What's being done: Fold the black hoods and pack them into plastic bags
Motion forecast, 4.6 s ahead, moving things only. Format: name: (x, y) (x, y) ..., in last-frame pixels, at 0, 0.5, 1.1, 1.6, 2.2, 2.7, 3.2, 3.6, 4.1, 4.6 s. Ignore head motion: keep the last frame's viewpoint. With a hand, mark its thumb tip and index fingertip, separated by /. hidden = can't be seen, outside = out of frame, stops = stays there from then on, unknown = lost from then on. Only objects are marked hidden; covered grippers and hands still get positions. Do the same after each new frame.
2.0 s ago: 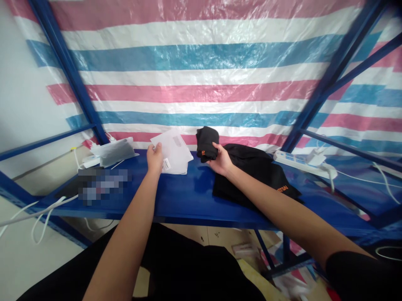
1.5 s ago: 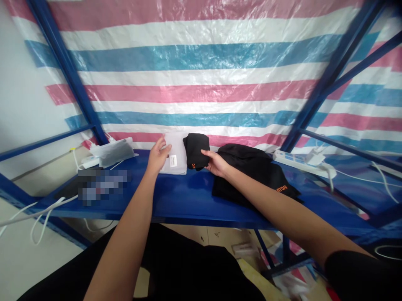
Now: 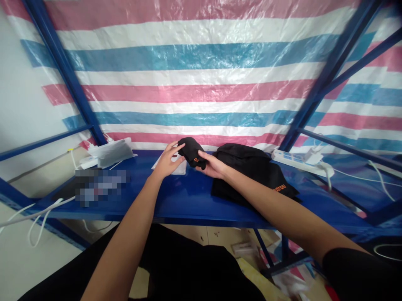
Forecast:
black hood with orange logo: (192, 152) (182, 145) (204, 148) hidden (260, 164) (245, 168) stops
left hand: (185, 158)/(185, 144) (161, 139)/(164, 140) (186, 108)/(188, 114) (176, 87)/(179, 96) (256, 190)/(256, 200) (203, 151)/(205, 155) (172, 162)/(163, 156) (172, 162)/(167, 159) (163, 154)/(156, 152) (144, 156)/(129, 148)
right hand: (197, 151)/(194, 154) (202, 148)/(206, 141) (217, 144)/(215, 127) (240, 126)/(240, 122) (220, 134)/(216, 125) (212, 140)/(212, 138) (195, 162)/(195, 156) (187, 179)/(182, 170) (188, 174)/(183, 169) (188, 174)/(183, 169)

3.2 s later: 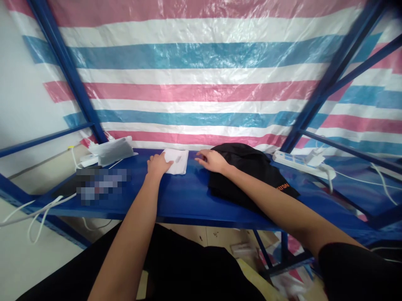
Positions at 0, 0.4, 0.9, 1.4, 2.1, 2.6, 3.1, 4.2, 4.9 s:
black hood with orange logo: (116, 151) (116, 151) (116, 151) (115, 152) (118, 154) (125, 147) (183, 151) (186, 155) (187, 153)
frosted plastic bag: (114, 151) (114, 151) (114, 151) (113, 151) (116, 154) (124, 147) (183, 151) (185, 154) (188, 151)
left hand: (173, 161)/(164, 154) (173, 161)/(167, 158) (164, 153)/(157, 150) (144, 155)/(129, 146) (147, 157)/(132, 141) (152, 151)/(143, 144) (171, 147)/(174, 143) (187, 153)/(188, 147) (177, 148)/(175, 148)
right hand: (195, 161)/(196, 156) (187, 178)/(183, 169) (188, 174)/(184, 168) (188, 173)/(184, 169) (188, 173)/(184, 169) (188, 173)/(184, 168) (188, 174)/(183, 169) (190, 158)/(186, 155) (207, 149)/(207, 150)

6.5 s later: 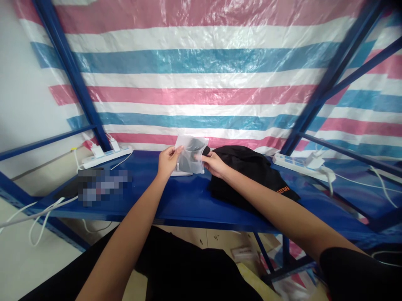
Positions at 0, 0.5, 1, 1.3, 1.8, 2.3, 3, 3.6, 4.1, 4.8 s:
black hood with orange logo: (195, 156) (198, 152) (202, 149) (210, 148) (194, 166) (195, 167) (194, 165) (200, 158) (184, 149) (193, 143)
frosted plastic bag: (190, 155) (188, 151) (184, 149) (166, 143) (174, 154) (172, 157) (172, 156) (176, 160) stops
left hand: (182, 147)/(179, 156) (178, 145)/(178, 151) (174, 143)/(173, 149) (156, 141)/(155, 148) (169, 146)/(164, 143) (164, 147)/(160, 145) (163, 144)/(161, 146) (171, 156)/(168, 149) (176, 145)/(178, 142) (190, 154)/(192, 145)
right hand: (195, 157)/(194, 155) (198, 153)/(197, 153) (201, 147)/(201, 146) (214, 143)/(212, 144) (194, 162)/(194, 161) (195, 162)/(195, 162) (194, 160)/(193, 161) (202, 147)/(200, 153) (196, 156)/(202, 144) (192, 154)/(196, 132)

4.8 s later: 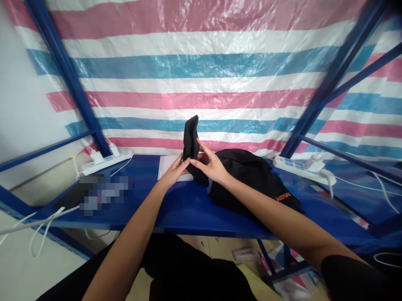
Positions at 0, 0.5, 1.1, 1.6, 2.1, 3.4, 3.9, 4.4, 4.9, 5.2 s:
black hood with orange logo: (193, 150) (215, 150) (245, 178) stops
frosted plastic bag: (171, 167) (171, 167) (170, 168) (169, 172) (175, 171) stops
stack of frosted plastic bags: (171, 170) (171, 170) (165, 169) (168, 173) (175, 173) stops
left hand: (190, 160)/(192, 150) (180, 128)/(183, 126) (190, 155)/(189, 152) (159, 163)/(157, 161) (169, 166)/(166, 162) (179, 168)/(174, 163) (180, 169)/(176, 164) (181, 169)/(177, 164) (180, 169)/(178, 163) (182, 169)/(186, 166)
right hand: (192, 161)/(196, 138) (241, 119)/(236, 112) (262, 152)/(265, 149) (185, 181)/(181, 169) (185, 176)/(184, 170) (190, 171)/(189, 167) (187, 175)/(187, 167) (186, 176)/(186, 169) (185, 178)/(187, 169) (183, 179)/(186, 173)

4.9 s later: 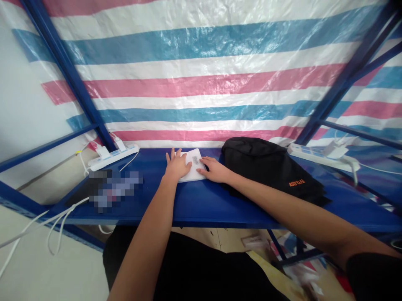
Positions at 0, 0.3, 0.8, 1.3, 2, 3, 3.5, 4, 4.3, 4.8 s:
black hood with orange logo: (266, 167) (266, 167) (266, 167) (266, 167) (260, 172) (197, 166) (190, 168) (195, 171) (187, 179) (191, 180)
frosted plastic bag: (190, 166) (189, 165) (177, 167) (158, 164) (147, 158) (151, 157) stops
stack of frosted plastic bags: (190, 167) (189, 167) (177, 168) (158, 166) (147, 159) (151, 159) stops
left hand: (191, 162)/(187, 155) (193, 162)/(196, 158) (194, 161)/(196, 162) (178, 160)/(180, 160) (163, 158)/(167, 155) (185, 162)/(180, 150) (217, 169)/(211, 166) (220, 178)/(224, 176) (168, 175)/(167, 184) (209, 227)/(201, 187)
right hand: (197, 170)/(198, 161) (196, 171)/(198, 166) (194, 178)/(192, 171) (220, 168)/(216, 162) (234, 146)/(230, 145) (211, 170)/(207, 161) (212, 154)/(213, 149) (217, 150)/(217, 141) (185, 145)/(183, 141) (191, 157)/(189, 151)

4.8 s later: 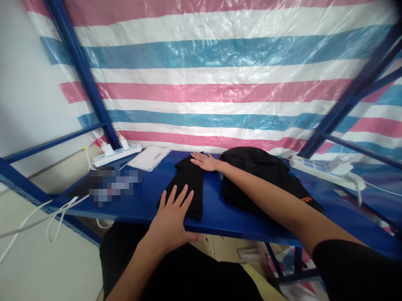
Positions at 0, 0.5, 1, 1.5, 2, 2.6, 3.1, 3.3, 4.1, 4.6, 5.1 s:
black hood with orange logo: (187, 184) (187, 179) (187, 175) (191, 170) (191, 176) (192, 176) (197, 170) (196, 172) (189, 167) (189, 164) (192, 166)
right hand: (190, 161)/(189, 155) (206, 154)/(204, 153) (198, 166)/(197, 159) (197, 165)/(199, 155) (197, 165)/(199, 158) (201, 177)/(194, 168) (203, 155)/(203, 150) (200, 163)/(203, 155) (195, 183)/(190, 176) (198, 173)/(192, 172) (198, 169)/(196, 165)

